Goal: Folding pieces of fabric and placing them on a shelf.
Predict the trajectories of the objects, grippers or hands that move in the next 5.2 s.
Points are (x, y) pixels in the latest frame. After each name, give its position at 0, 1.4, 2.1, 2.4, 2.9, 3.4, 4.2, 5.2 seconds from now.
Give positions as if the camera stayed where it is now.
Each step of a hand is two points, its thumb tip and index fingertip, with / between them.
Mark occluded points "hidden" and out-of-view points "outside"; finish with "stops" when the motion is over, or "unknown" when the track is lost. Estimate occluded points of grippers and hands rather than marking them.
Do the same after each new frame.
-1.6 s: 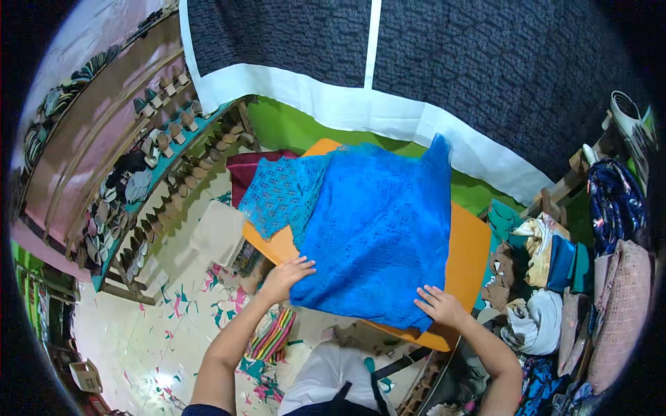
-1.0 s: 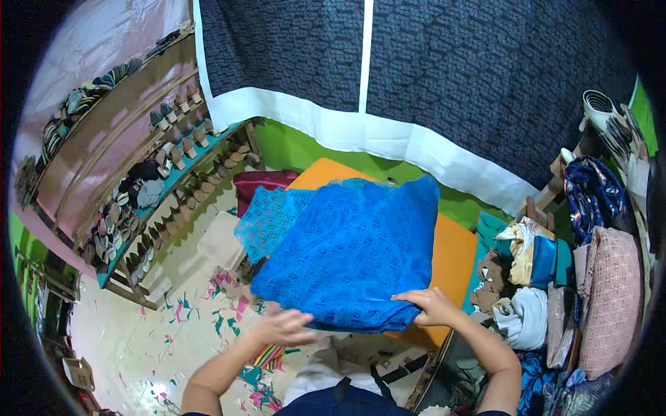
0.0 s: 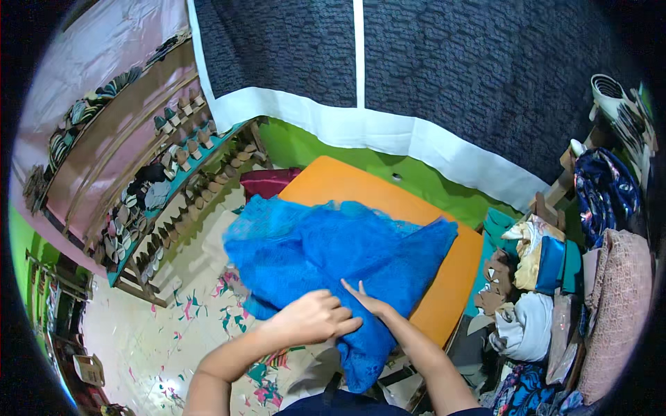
blue lace fabric: (338, 265) (382, 249) (372, 247) (372, 247) (366, 252) (364, 245) (376, 240) (376, 229)
left hand: (341, 327)/(359, 319) (368, 231)/(366, 210) (376, 237)/(375, 216) (361, 230)/(362, 210) (288, 279)/(266, 266) (288, 267)/(280, 261) (378, 250)/(367, 239) (357, 242)/(347, 224)
right hand: (340, 293)/(334, 278) (448, 251)/(455, 250) (398, 248)/(407, 229) (370, 232)/(374, 215) unknown

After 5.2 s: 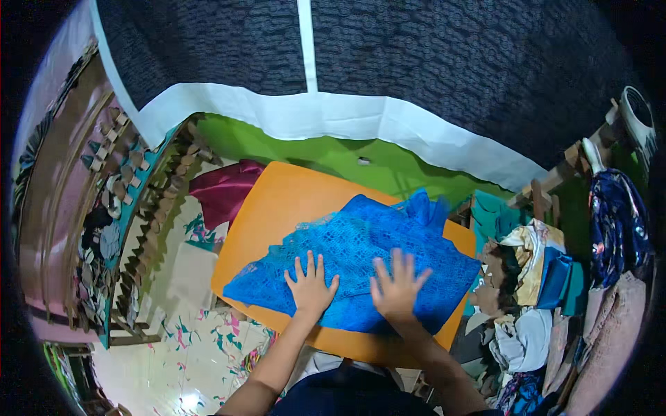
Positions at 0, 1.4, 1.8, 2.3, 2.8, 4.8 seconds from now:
left hand: (337, 277)/(320, 255) (381, 279)/(378, 255) (380, 284)/(376, 259) (316, 229)/(291, 206) (312, 215)/(280, 193) (392, 267)/(387, 243)
right hand: (378, 281)/(389, 257) (414, 320)/(399, 315) (389, 279)/(424, 237) (388, 275)/(420, 239) (391, 271)/(420, 239) (418, 258)/(421, 246)

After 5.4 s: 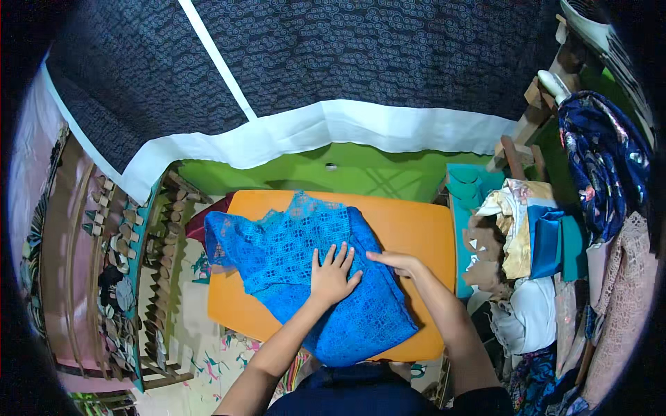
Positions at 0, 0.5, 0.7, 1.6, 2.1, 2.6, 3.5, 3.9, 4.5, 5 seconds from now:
blue lace fabric: (318, 272) (327, 271) (338, 272) (320, 259) (301, 262) (290, 263) (295, 258) (293, 261) (276, 323) (287, 346)
left hand: (358, 273)/(349, 248) (358, 281)/(353, 258) (334, 292)/(327, 265) (270, 255)/(267, 239) (221, 297)/(222, 291) (227, 263)/(206, 251) (289, 275)/(295, 260) (281, 286)/(284, 277) (291, 368)/(292, 367) (305, 403)/(306, 401)
right hand: (363, 255)/(362, 263) (378, 267)/(374, 260) (396, 272)/(395, 262) (302, 293)/(316, 247) (240, 314)/(233, 297) (334, 311)/(334, 297) (337, 247)/(349, 233) (354, 215)/(354, 210) (384, 355)/(381, 341) (373, 357)/(369, 357)

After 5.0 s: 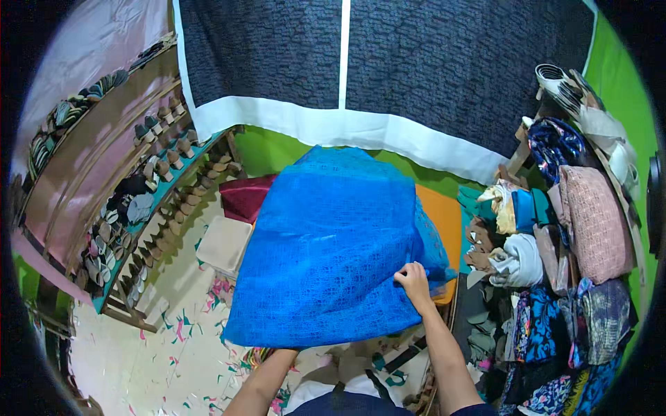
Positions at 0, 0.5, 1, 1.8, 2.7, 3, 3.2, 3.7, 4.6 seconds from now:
blue lace fabric: (335, 250) (332, 253) (330, 250) (359, 233) (359, 234) (354, 237) (358, 239) (358, 231) (357, 224)
left hand: (322, 329)/(325, 326) (323, 340)/(326, 337) (324, 337)/(328, 334) (355, 343)/(363, 335) (378, 333)/(387, 317) (373, 327)/(383, 312) (366, 333)/(376, 319) (336, 321)/(338, 305) (338, 284)/(331, 266)
right hand: (400, 279)/(398, 277) (417, 288)/(414, 277) (399, 297)/(409, 293) (428, 271)/(435, 249) (399, 286)/(398, 271) (392, 320)/(387, 299) (404, 321)/(394, 309) (417, 288)/(400, 284) (397, 282)/(384, 274)

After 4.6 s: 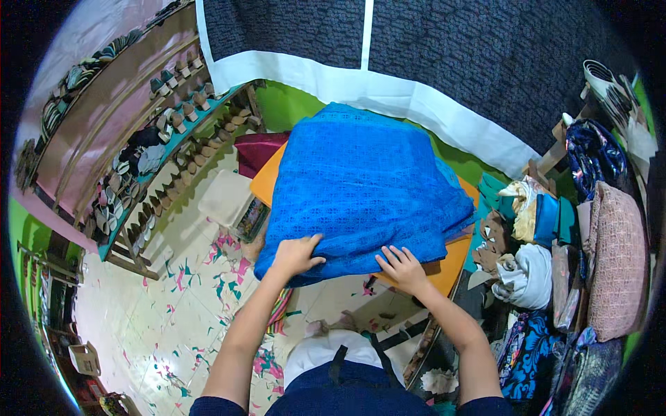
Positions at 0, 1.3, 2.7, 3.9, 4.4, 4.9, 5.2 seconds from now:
blue lace fabric: (359, 196) (352, 195) (359, 177) (362, 181) (371, 181) stops
left hand: (324, 259)/(321, 238) (344, 273)/(347, 263) (353, 252)/(350, 228) (341, 204)/(346, 201) (359, 188)/(369, 170) (366, 232)/(371, 208) (358, 248)/(375, 230)
right hand: (391, 269)/(378, 257) (391, 222)/(390, 187) (378, 254)/(370, 240) (398, 214)/(389, 201) (383, 195)/(388, 176) (389, 201)/(391, 186) (379, 206)/(376, 188)

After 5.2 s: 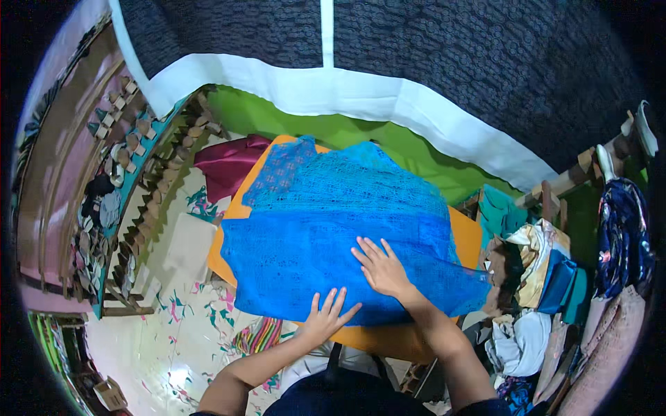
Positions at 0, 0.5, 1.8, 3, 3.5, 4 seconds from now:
blue lace fabric: (346, 237) (349, 241) (367, 273) (361, 250) (354, 249) (345, 266)
left hand: (339, 320)/(357, 304) (339, 310)/(356, 289) (369, 257)/(366, 259) (337, 268)/(331, 243) (317, 279)/(285, 284) (305, 251)/(271, 251)
right hand: (360, 270)/(355, 247) (353, 263)/(350, 240) (403, 281)/(391, 238) (400, 260)/(415, 236) (385, 222)/(382, 206) (391, 268)/(388, 257)

